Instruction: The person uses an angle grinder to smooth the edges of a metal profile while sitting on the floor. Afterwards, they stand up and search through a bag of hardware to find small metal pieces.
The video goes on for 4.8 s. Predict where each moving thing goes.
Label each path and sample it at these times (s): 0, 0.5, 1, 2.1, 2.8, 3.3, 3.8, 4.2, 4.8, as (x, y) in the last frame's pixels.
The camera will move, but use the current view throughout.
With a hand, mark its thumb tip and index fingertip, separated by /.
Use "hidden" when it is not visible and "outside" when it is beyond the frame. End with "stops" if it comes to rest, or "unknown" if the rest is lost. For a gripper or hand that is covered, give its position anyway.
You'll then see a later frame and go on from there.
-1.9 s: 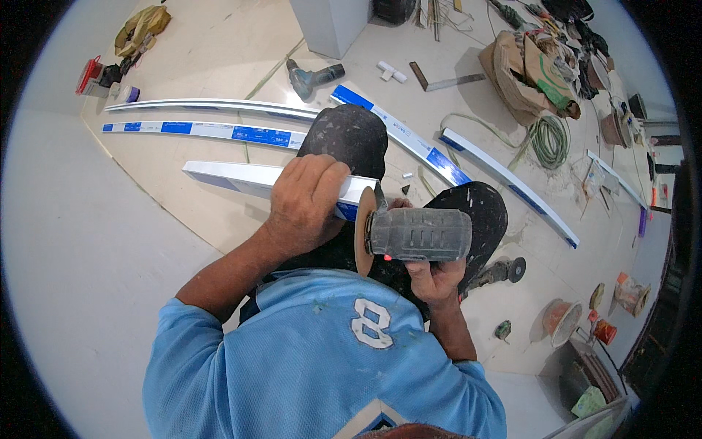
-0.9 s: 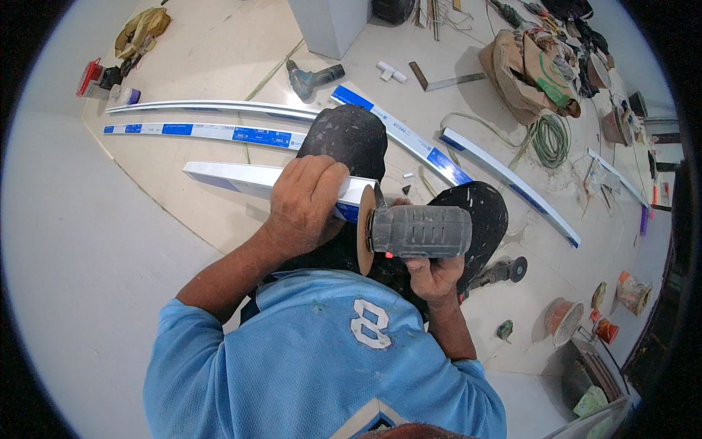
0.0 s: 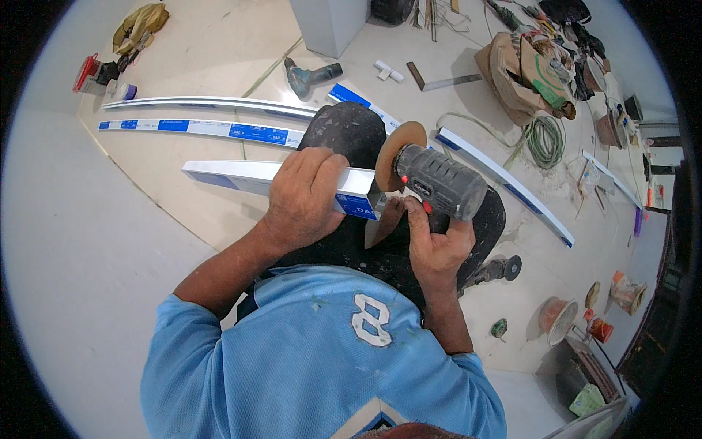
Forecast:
small grey cordless angle grinder: (437, 184) (430, 186) (430, 189) (431, 189) (427, 192) (424, 193) (429, 191) (427, 190) (430, 237)
right hand: (406, 206)/(435, 184) (399, 208)/(428, 185) (400, 210)/(427, 188) (399, 209)/(426, 188) (397, 211)/(422, 189) (397, 213)/(423, 190) (398, 212)/(427, 190) (399, 210)/(426, 188) (411, 273)/(427, 229)

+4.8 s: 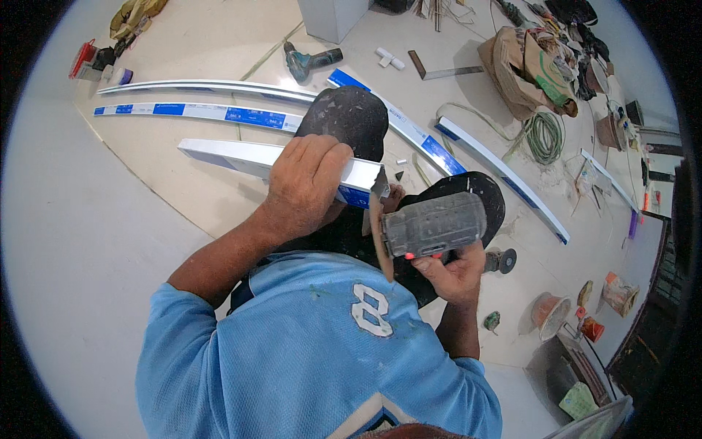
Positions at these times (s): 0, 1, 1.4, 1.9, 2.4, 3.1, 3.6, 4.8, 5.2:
small grey cordless angle grinder: (430, 226) (424, 225) (425, 223) (424, 222) (424, 221) (422, 221) (420, 221) (422, 215) (420, 214)
right hand: (409, 262)/(427, 217) (400, 263)/(418, 218) (401, 258)/(419, 206) (399, 255)/(418, 205) (400, 255)/(416, 208) (396, 254)/(415, 206) (396, 254)/(413, 209) (396, 244)/(411, 216) (394, 242)/(409, 216)

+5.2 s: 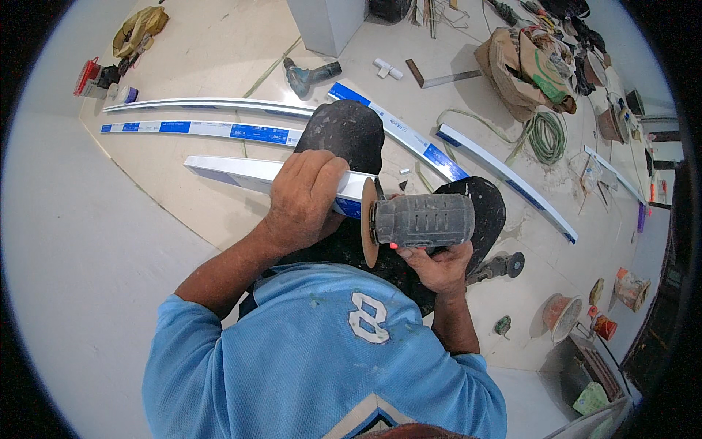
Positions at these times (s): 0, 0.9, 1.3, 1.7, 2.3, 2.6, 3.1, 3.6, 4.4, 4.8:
white aluminium profile with blue label: (267, 176) (268, 177) (267, 176) (268, 174) (267, 170) (263, 168) (312, 174) (306, 185) (307, 160) (287, 152)
small grey cordless angle grinder: (419, 222) (429, 217) (428, 217) (426, 219) (435, 227) (498, 233) (443, 224) (423, 214) (559, 252) (534, 317)
left hand: (343, 199)/(346, 164) (344, 197)/(347, 164) (343, 199)/(348, 167) (344, 199)/(350, 169) (340, 200)/(349, 169) (341, 200)/(349, 162) (319, 194)/(324, 151) (332, 203)/(333, 149) (319, 184)/(318, 140) (319, 153)/(319, 106)
right hand: (394, 251)/(408, 225) (412, 254)/(417, 217) (415, 255)/(414, 225) (422, 252)/(416, 223) (443, 241)/(433, 207) (519, 240)/(482, 213) (452, 198)/(394, 211) (416, 177)/(364, 201) (545, 236)/(496, 213) (522, 314)/(524, 299)

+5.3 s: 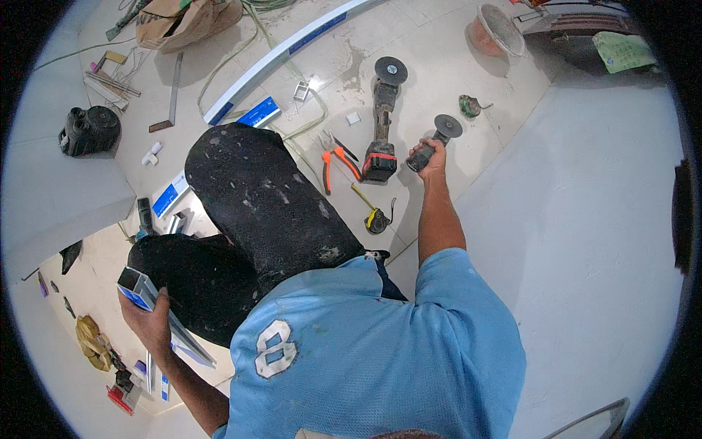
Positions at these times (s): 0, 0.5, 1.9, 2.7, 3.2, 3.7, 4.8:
white aluminium profile with blue label: (161, 313) (164, 319) (164, 320) (160, 308) (149, 284) (160, 283) (160, 307)
small grey cordless angle grinder: (435, 142) (436, 137) (439, 157) (438, 151) stops
small white metal end piece: (352, 117) (352, 117) (352, 117) (358, 117) (354, 88) (124, 242) (128, 283)
left hand: (159, 290)/(130, 275) (156, 295)/(121, 281) (161, 300)/(126, 286) (165, 295)/(136, 279) (170, 291)/(139, 270) (180, 286)/(146, 266) (184, 288)/(145, 261)
right hand: (429, 139)/(425, 141) (427, 137)/(425, 139) (429, 156)/(434, 154) (361, 120)/(370, 115) (350, 79)/(353, 79) (126, 258)/(116, 236) (159, 284)/(133, 290)

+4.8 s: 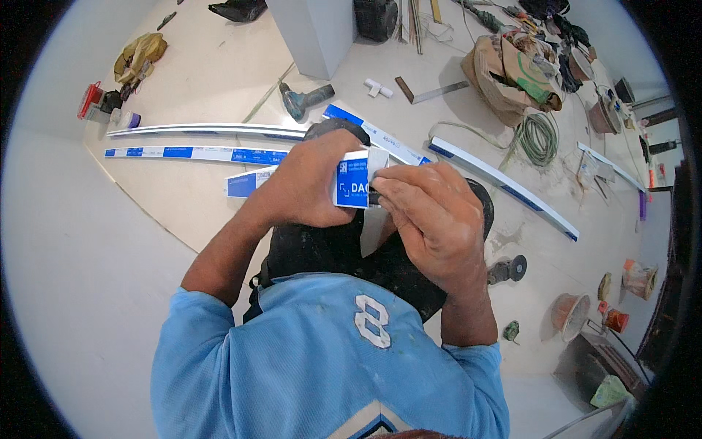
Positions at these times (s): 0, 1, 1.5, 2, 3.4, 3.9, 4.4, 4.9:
white aluminium profile with blue label: (307, 181) (310, 185) (311, 186) (309, 185) (309, 197) (297, 194) (310, 195) (306, 186)
small white metal end piece: (378, 166) (398, 184) (389, 189) (379, 189) (371, 208) (370, 229) (364, 210) (361, 195)
left hand: (350, 210)/(359, 155) (351, 215)/(361, 163) (350, 215)/(361, 168) (351, 216)/(361, 162) (352, 230)/(363, 184) (353, 240)/(366, 197) (346, 228)/(360, 180) (345, 219)/(365, 166)
right hand: (389, 206)/(383, 179) (406, 160)/(403, 159) (401, 168)/(399, 161) (389, 167)/(387, 160) (384, 224)/(389, 182) (380, 240)/(385, 201) (376, 223)/(375, 178) (378, 209)/(379, 168)

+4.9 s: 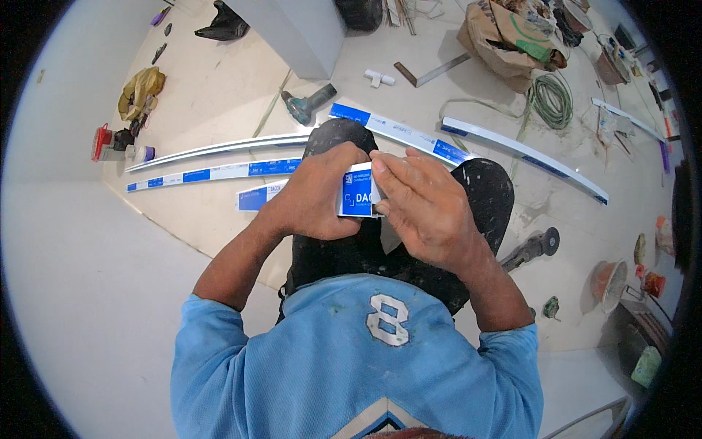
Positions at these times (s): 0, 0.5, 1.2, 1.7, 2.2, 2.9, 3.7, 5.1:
white aluminium profile with blue label: (313, 194) (323, 183) (329, 175) (320, 175) (324, 177) (296, 173) (383, 99) (445, 125)
small white metal end piece: (375, 191) (388, 168) (381, 144) (383, 135) (400, 142) (415, 153) hidden hidden
left hand: (357, 220)/(368, 164) (357, 203)/(368, 141) (353, 192)/(361, 135) (349, 184)/(362, 130) (362, 189)/(373, 139) (364, 175)/(380, 148) (490, 159)/(493, 148) (461, 304)/(507, 285)
right hand: (385, 207)/(375, 166) (409, 179)/(385, 140) (402, 184)/(396, 146) (401, 162)/(402, 121) (397, 152)/(397, 131) (415, 150)/(406, 136) (524, 173)/(535, 140) (461, 162)/(478, 155)

